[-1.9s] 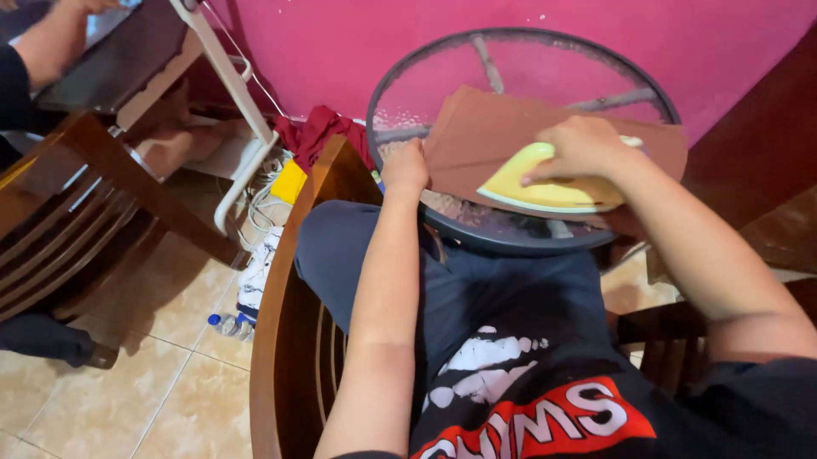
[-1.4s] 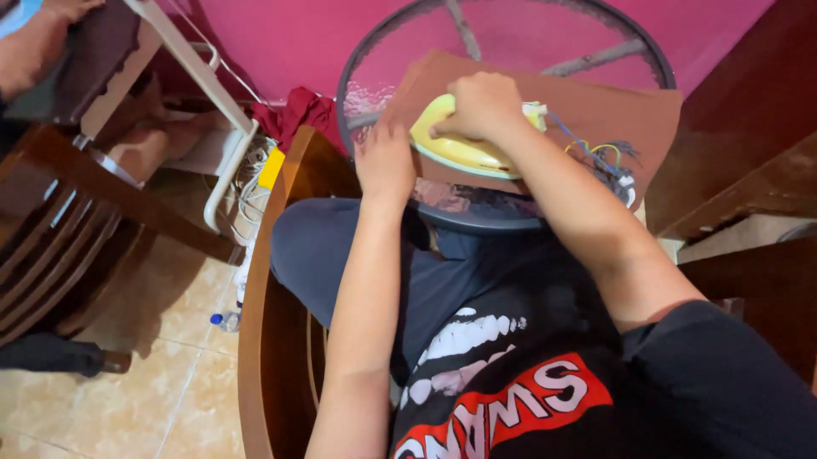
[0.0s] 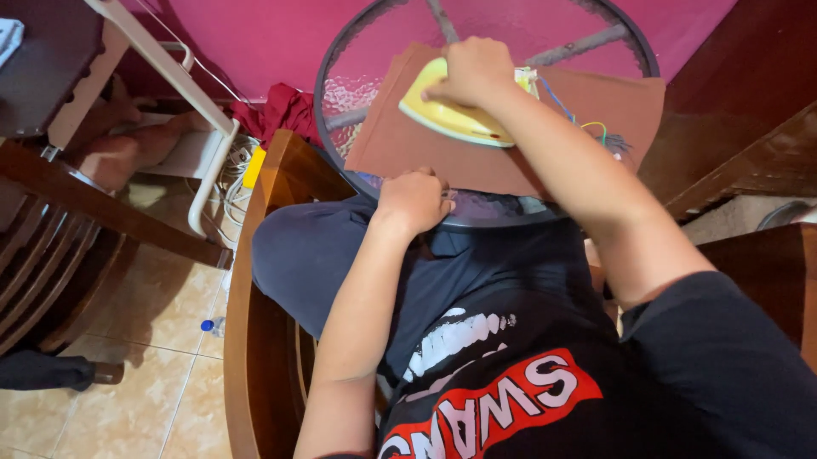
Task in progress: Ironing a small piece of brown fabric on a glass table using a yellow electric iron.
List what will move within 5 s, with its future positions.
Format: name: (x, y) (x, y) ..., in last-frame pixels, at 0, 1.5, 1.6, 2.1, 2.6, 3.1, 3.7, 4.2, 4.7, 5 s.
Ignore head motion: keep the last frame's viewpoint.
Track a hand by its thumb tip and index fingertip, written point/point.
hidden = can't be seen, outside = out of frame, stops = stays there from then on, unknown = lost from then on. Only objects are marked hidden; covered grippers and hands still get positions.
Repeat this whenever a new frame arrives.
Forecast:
left hand: (451, 202)/(443, 193) (505, 260)/(497, 222) (505, 260)/(497, 222) (511, 280)/(516, 224) (503, 262)/(499, 208) (506, 247)/(489, 222) (514, 271)/(527, 264) (507, 273)/(524, 264) stops
right hand: (423, 102)/(455, 78) (450, 194)/(453, 195) (450, 194)/(452, 194) (516, 197)/(522, 185) (443, 250)/(458, 243) (427, 276)/(429, 272) (431, 256)/(440, 257) (434, 261)/(443, 259) (440, 259)/(444, 253) (441, 258)/(445, 251)

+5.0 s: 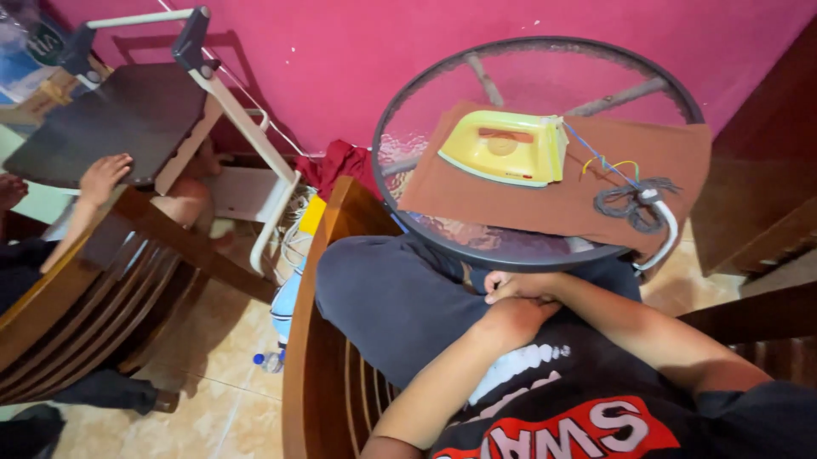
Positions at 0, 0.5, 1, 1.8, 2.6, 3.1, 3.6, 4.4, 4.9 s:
yellow electric iron: (504, 148) (504, 148) (504, 148) (504, 148) (505, 148) (505, 157) (508, 156) (515, 164) (533, 166)
left hand: (549, 313)/(565, 305) (564, 320)/(579, 314) (568, 320)/(586, 310) (540, 309)/(549, 298) (494, 239)/(477, 213) (489, 272)/(491, 224) (490, 270)/(498, 218) (493, 273)/(508, 217) (506, 276)/(510, 213)
right hand: (484, 302)/(488, 296) (477, 297)/(479, 292) (502, 274)/(506, 272) (533, 314)/(539, 317) (495, 142)/(513, 123) (507, 141)/(517, 126) (515, 139)/(521, 125) (489, 159)/(486, 128) (521, 196)/(514, 166)

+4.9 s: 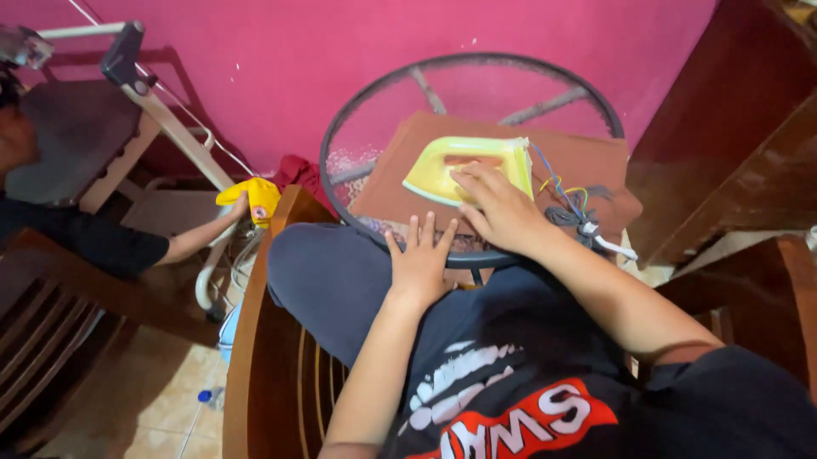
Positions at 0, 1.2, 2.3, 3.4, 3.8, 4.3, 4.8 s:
yellow electric iron: (470, 172) (511, 176) (507, 184) (513, 179) (511, 183) (509, 187) (506, 189)
left hand: (453, 283)/(454, 220) (450, 288)/(454, 232) (468, 297)/(477, 238) stops
right hand: (462, 203)/(452, 173) (459, 190)/(481, 170) (453, 202)/(475, 178) (460, 201)/(481, 179) (456, 200)/(480, 179) (455, 208)/(480, 188) (456, 209)/(477, 186)

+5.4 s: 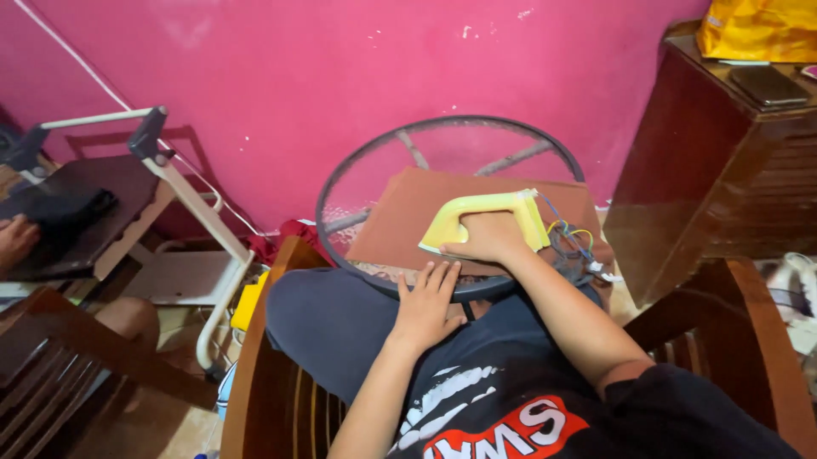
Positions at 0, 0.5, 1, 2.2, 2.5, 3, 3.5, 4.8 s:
yellow electric iron: (486, 226) (474, 219) (438, 194) (442, 213) (437, 206) (438, 200) (483, 211) (472, 194)
left hand: (462, 322)/(458, 266) (470, 318)/(459, 267) (471, 322)/(463, 271) (474, 312)/(455, 267) (467, 312)/(443, 267) (466, 310)/(447, 265) (478, 315)/(464, 269) (474, 323)/(459, 267)
right hand: (440, 251)/(461, 227) (436, 252)/(449, 226) (398, 216)/(416, 196) (397, 229)/(428, 207) (397, 225)/(420, 202) (395, 220)/(417, 195) (447, 238)/(459, 205) (430, 216)/(451, 190)

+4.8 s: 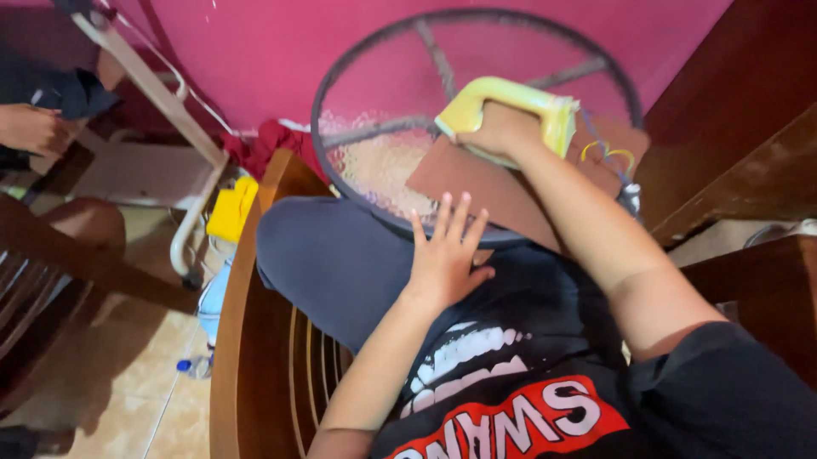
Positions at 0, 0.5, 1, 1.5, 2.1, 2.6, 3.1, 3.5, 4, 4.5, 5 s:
yellow electric iron: (507, 120) (509, 117) (494, 138) (471, 148) (550, 159) (454, 169) (471, 174) (483, 164) (525, 171) (510, 164) (518, 109)
right hand: (453, 142)/(480, 110) (458, 140)/(480, 108) (441, 158)/(466, 134) (431, 183)/(444, 154) (487, 166)/(509, 148) (399, 180)/(428, 156) (417, 188)/(442, 166) (428, 173)/(451, 147) (464, 184)/(490, 159) (458, 182)/(480, 162) (466, 116)/(496, 97)

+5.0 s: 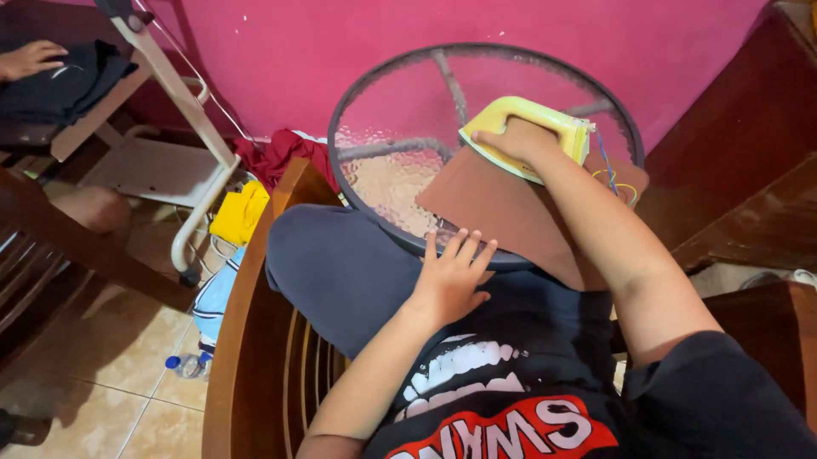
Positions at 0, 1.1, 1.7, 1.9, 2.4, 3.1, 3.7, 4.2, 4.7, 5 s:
yellow electric iron: (527, 138) (531, 138) (661, 203) (756, 207) (771, 189) (542, 108) (508, 116) (529, 137) (518, 143) (483, 120)
brown fabric: (530, 204) (530, 204) (537, 197) (550, 197) (518, 171) (484, 179) (487, 164) stops
left hand: (485, 297)/(493, 244) (490, 300)/(500, 241) (530, 202)/(519, 168) (499, 145)/(466, 129) (438, 76)/(433, 79) (458, 109)/(462, 100) (462, 195)/(443, 172) (461, 209)/(435, 185) (484, 237)/(478, 210) (488, 229)/(480, 210)
right hand: (477, 139)/(507, 124) (478, 139)/(516, 123) (608, 208)/(641, 191) (705, 193)/(729, 189) (746, 199)/(730, 154) (495, 133)/(504, 122) (470, 135)/(478, 119) (490, 164)/(498, 143) (471, 158)/(490, 145) (438, 127)/(457, 120)

